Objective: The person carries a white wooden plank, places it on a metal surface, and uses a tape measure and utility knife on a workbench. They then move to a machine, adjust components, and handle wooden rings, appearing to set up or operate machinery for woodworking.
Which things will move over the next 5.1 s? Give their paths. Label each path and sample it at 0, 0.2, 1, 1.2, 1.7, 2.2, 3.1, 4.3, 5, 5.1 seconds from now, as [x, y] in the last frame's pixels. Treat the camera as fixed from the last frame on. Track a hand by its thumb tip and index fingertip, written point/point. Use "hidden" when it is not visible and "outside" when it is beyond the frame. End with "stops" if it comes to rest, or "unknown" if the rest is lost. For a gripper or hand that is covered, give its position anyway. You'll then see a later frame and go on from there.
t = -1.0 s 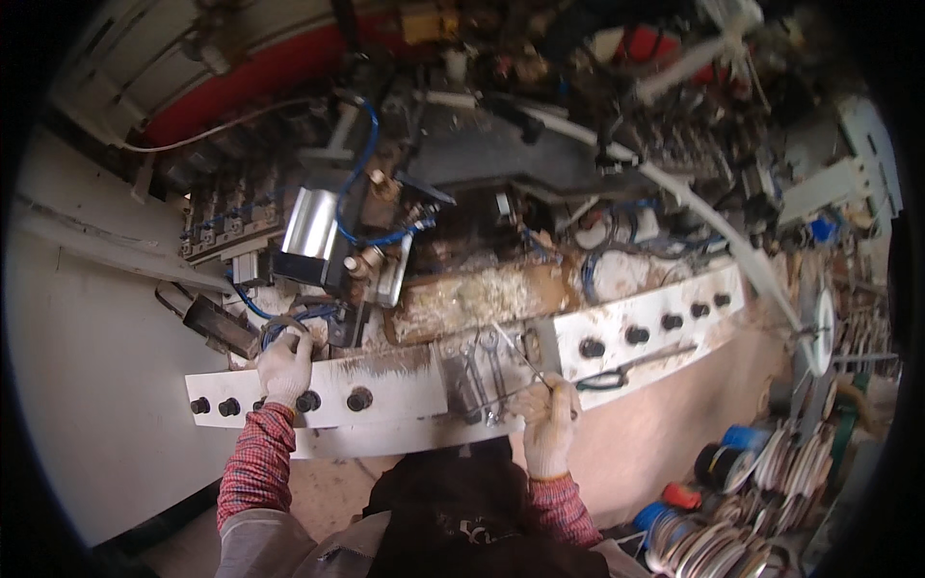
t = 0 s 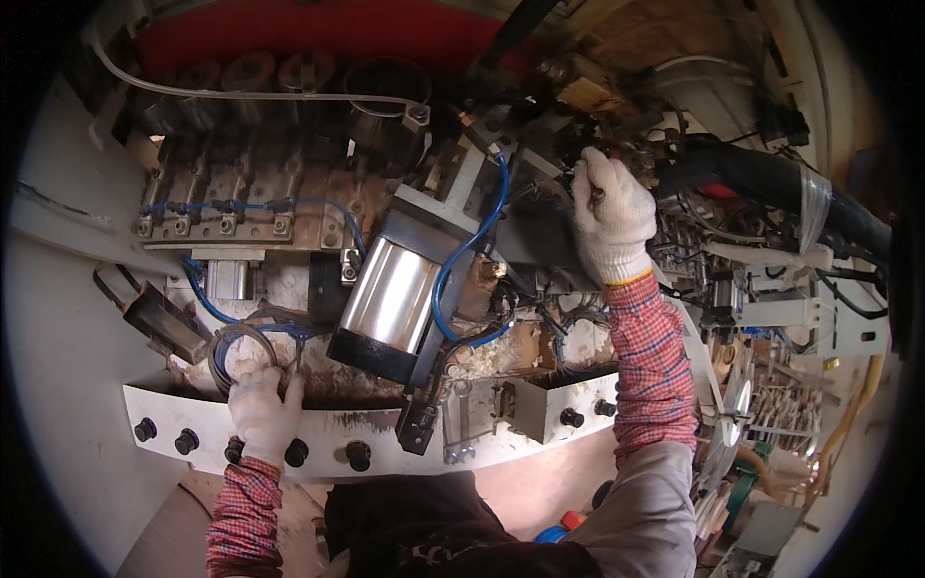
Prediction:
thin silver metal hand tool: [565, 176] [556, 176] [557, 179] [559, 174] hidden hidden [501, 384] [492, 386] [474, 350] [473, 356]
left hand: [294, 381]/[278, 382] [292, 382]/[278, 381] [296, 381]/[279, 376] [297, 380]/[279, 377] [295, 379]/[278, 376] [291, 370]/[270, 368] [309, 362]/[287, 354] [344, 328]/[324, 324] [355, 317]/[331, 316] [350, 322]/[329, 317]
right hand: [576, 168]/[583, 153] [567, 144]/[577, 135] [571, 124]/[579, 122] [571, 127]/[577, 127] [600, 132]/[594, 140] [688, 357]/[683, 335] [506, 385]/[501, 380] [500, 390]/[491, 385] [472, 372]/[466, 386] [469, 379]/[465, 391]

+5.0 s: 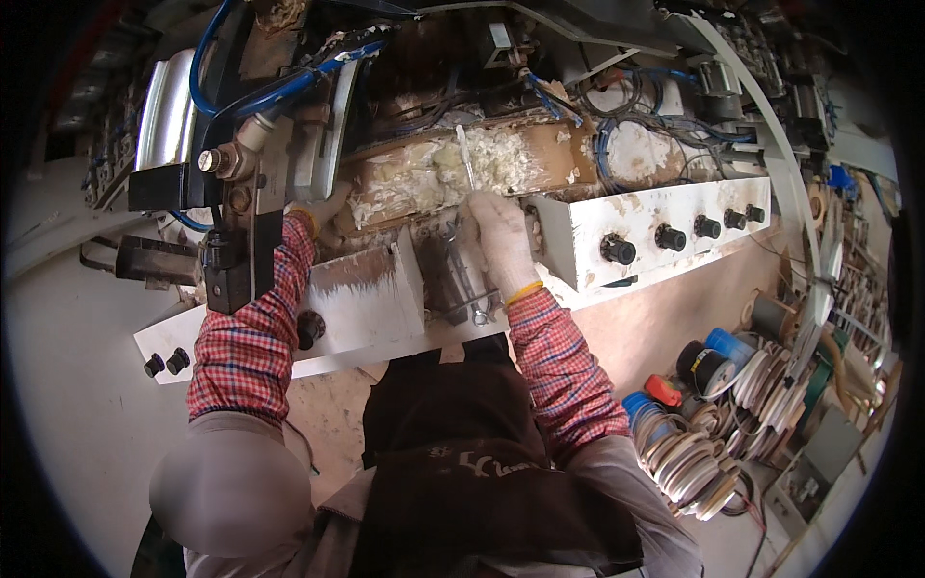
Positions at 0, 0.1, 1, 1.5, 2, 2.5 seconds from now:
thin silver metal hand tool: [468, 171] [469, 178] [469, 172] [486, 230] [460, 171] [453, 168]
right hand: [473, 200]/[469, 220] [472, 210]/[469, 227] [481, 203]/[482, 209] [487, 247]/[496, 250] [473, 200]/[473, 204] [465, 193]/[459, 215]

